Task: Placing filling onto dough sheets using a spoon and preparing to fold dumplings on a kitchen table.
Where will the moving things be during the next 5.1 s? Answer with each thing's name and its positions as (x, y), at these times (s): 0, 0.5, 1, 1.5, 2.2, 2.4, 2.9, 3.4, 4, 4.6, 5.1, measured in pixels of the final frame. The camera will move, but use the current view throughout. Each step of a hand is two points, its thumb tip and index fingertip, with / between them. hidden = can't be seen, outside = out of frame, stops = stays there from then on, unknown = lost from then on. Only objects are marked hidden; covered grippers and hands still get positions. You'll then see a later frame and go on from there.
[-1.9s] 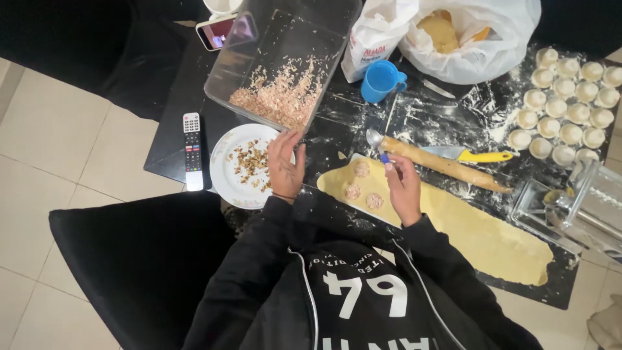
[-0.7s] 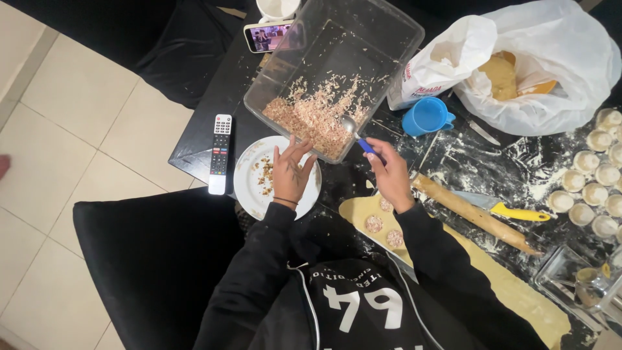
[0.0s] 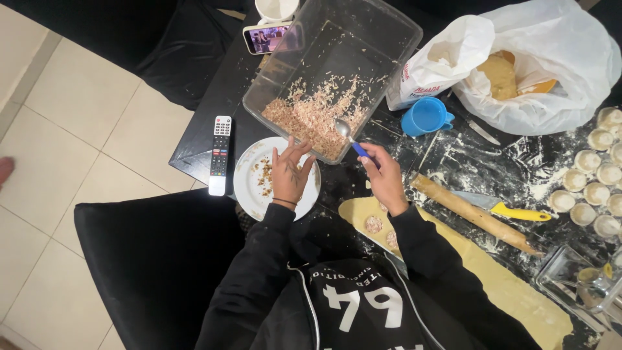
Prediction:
metal spoon with blue handle: (354, 143) (354, 145) (355, 143) (341, 115) (326, 115) (320, 118) (314, 135) (324, 134) (339, 145) stops
left hand: (314, 159)/(311, 149) (314, 159)/(311, 149) (314, 159)/(311, 149) (315, 159)/(312, 149) (315, 156)/(296, 134) (315, 156)/(298, 136) (314, 156)/(296, 136) (303, 149)/(286, 130) (302, 120)/(307, 109) (328, 121)/(328, 111) (325, 120)/(327, 105)
right hand: (363, 160)/(361, 145) (365, 161)/(362, 147) (364, 159)/(363, 144) (353, 127)/(349, 113) (336, 118)/(332, 116) (331, 118)/(330, 120) (323, 134)/(312, 133) (337, 136)/(329, 132) (350, 149)/(340, 143) (350, 153)/(342, 144) (351, 155)/(343, 146)

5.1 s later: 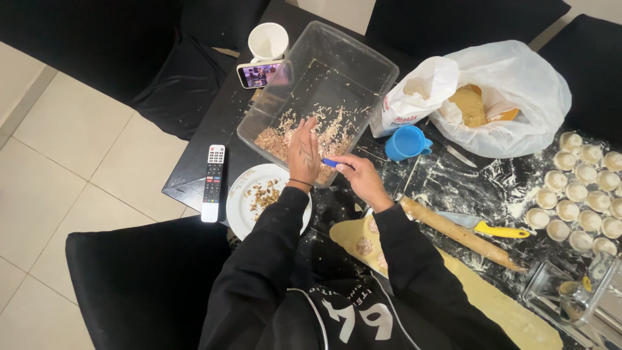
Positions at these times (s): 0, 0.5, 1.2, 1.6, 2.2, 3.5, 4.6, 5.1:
metal spoon with blue handle: (327, 161) (328, 159) (343, 151) (340, 151) (337, 150) (351, 153) (414, 243) (414, 244)
left hand: (313, 133)/(315, 120) (312, 136)/(289, 109) (321, 169)/(300, 145) (318, 167)/(297, 144) (327, 151)/(304, 139) (316, 158)/(309, 157) (396, 240)/(400, 221) (404, 244)/(413, 234)
right hand: (338, 166)/(330, 158) (339, 164)/(333, 157) (360, 151)/(356, 147) (365, 150)/(358, 149) (361, 156)/(353, 152) (375, 158)/(366, 155) (438, 249)/(429, 246) (436, 248)/(428, 246)

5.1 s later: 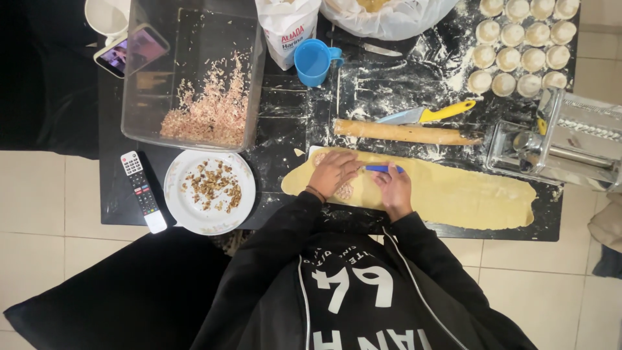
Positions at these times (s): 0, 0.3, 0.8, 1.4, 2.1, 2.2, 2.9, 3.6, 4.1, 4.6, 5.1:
metal spoon with blue handle: (372, 168) (372, 169) (375, 170) (375, 171) (383, 172) (385, 170) (249, 126) (239, 132) (232, 136) stops
left hand: (356, 174)/(362, 161) (356, 172)/(356, 167) (352, 171)/(350, 168) (352, 173)/(355, 163) (351, 171)/(353, 160) (345, 163)/(345, 153) (218, 145)/(215, 141) (209, 211)/(201, 208) (217, 190)/(215, 182) (220, 187)/(217, 187) (210, 186)/(207, 186)
right hand: (393, 163)/(386, 164) (392, 164)/(384, 166) (394, 166)/(388, 167) (394, 166)/(387, 167) (402, 169)/(395, 170) (405, 168)/(398, 168) (254, 133)/(247, 124) (218, 145)/(215, 138) (232, 187)/(229, 183) (238, 191)/(235, 188) (243, 190)/(239, 186)

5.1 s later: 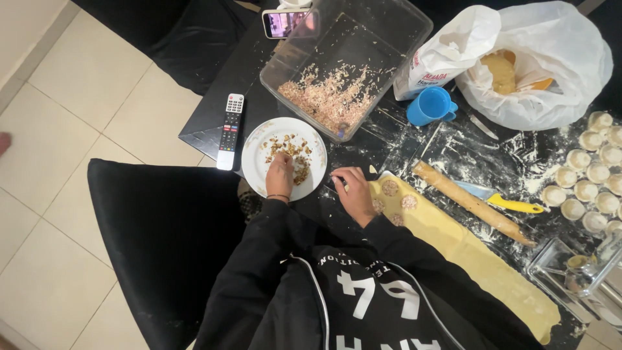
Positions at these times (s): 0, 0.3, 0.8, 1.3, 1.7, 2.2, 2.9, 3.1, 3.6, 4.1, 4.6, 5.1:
left hand: (291, 162)/(288, 160) (301, 171)/(299, 168) (310, 183)/(313, 187) (308, 183)/(312, 187) (308, 183)/(310, 184) (300, 185)/(302, 181) (295, 183)/(295, 182) (272, 180)/(272, 176) (265, 177)/(261, 173) (273, 160)/(271, 155) (275, 159)/(271, 159) (270, 159)/(270, 160)
right hand: (334, 178)/(334, 174) (325, 182)/(324, 172) (315, 186)/(309, 177) (315, 186)/(313, 182) (314, 186)/(314, 184) (313, 185)/(315, 182) (317, 183)/(318, 180) (323, 180)/(322, 172) (325, 180)/(323, 175) (325, 181)/(324, 177) (326, 183)/(326, 178) (356, 191)/(352, 186)

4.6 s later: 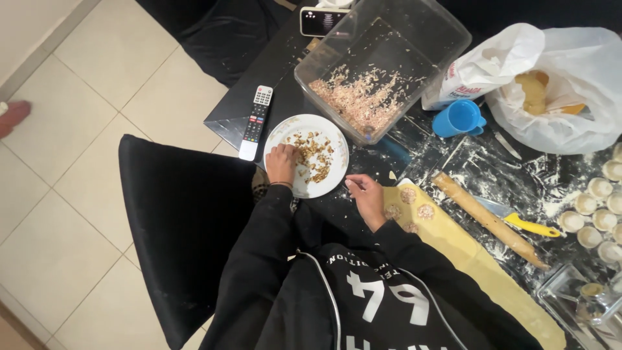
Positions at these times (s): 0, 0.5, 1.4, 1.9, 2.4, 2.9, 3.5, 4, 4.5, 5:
left hand: (298, 153)/(294, 152) (293, 152)/(292, 153) (427, 209)/(426, 206) (427, 214)/(427, 212) (425, 213)/(431, 210) (419, 218)/(428, 208) (418, 220)/(424, 214) (415, 223)/(431, 212) (413, 230)/(426, 217) (426, 231)/(440, 215)
right hand: (347, 182)/(347, 177) (375, 193)/(372, 188) (436, 216)/(437, 213) (432, 217)/(435, 214) (431, 218)/(434, 215) (423, 229)/(431, 214) (426, 231)/(431, 219) (429, 230)/(436, 215) (426, 236)/(430, 221) (431, 235)/(436, 225)

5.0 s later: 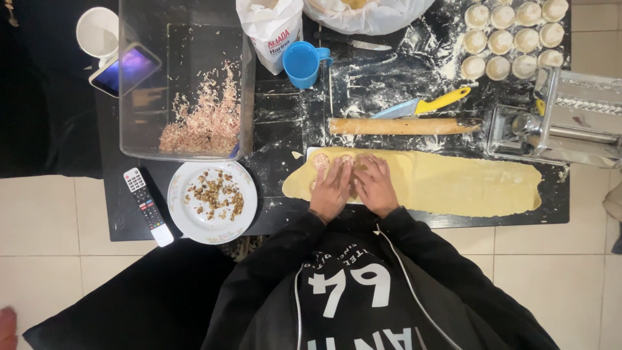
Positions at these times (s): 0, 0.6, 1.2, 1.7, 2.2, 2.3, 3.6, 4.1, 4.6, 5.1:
left hand: (350, 184)/(348, 163) (350, 168)/(345, 144) (342, 160)/(339, 135) (341, 178)/(345, 161) (345, 184)/(344, 163) (343, 186)/(345, 165) (345, 183)/(341, 150) (348, 184)/(343, 156) stops
right hand: (357, 183)/(355, 171) (356, 190)/(359, 175) (353, 183)/(354, 167) (356, 187)/(353, 168) (358, 181)/(352, 164) (358, 181)/(352, 162) (356, 183)/(348, 167) (361, 182)/(354, 163) (357, 181)/(352, 163) (355, 178)/(348, 159)

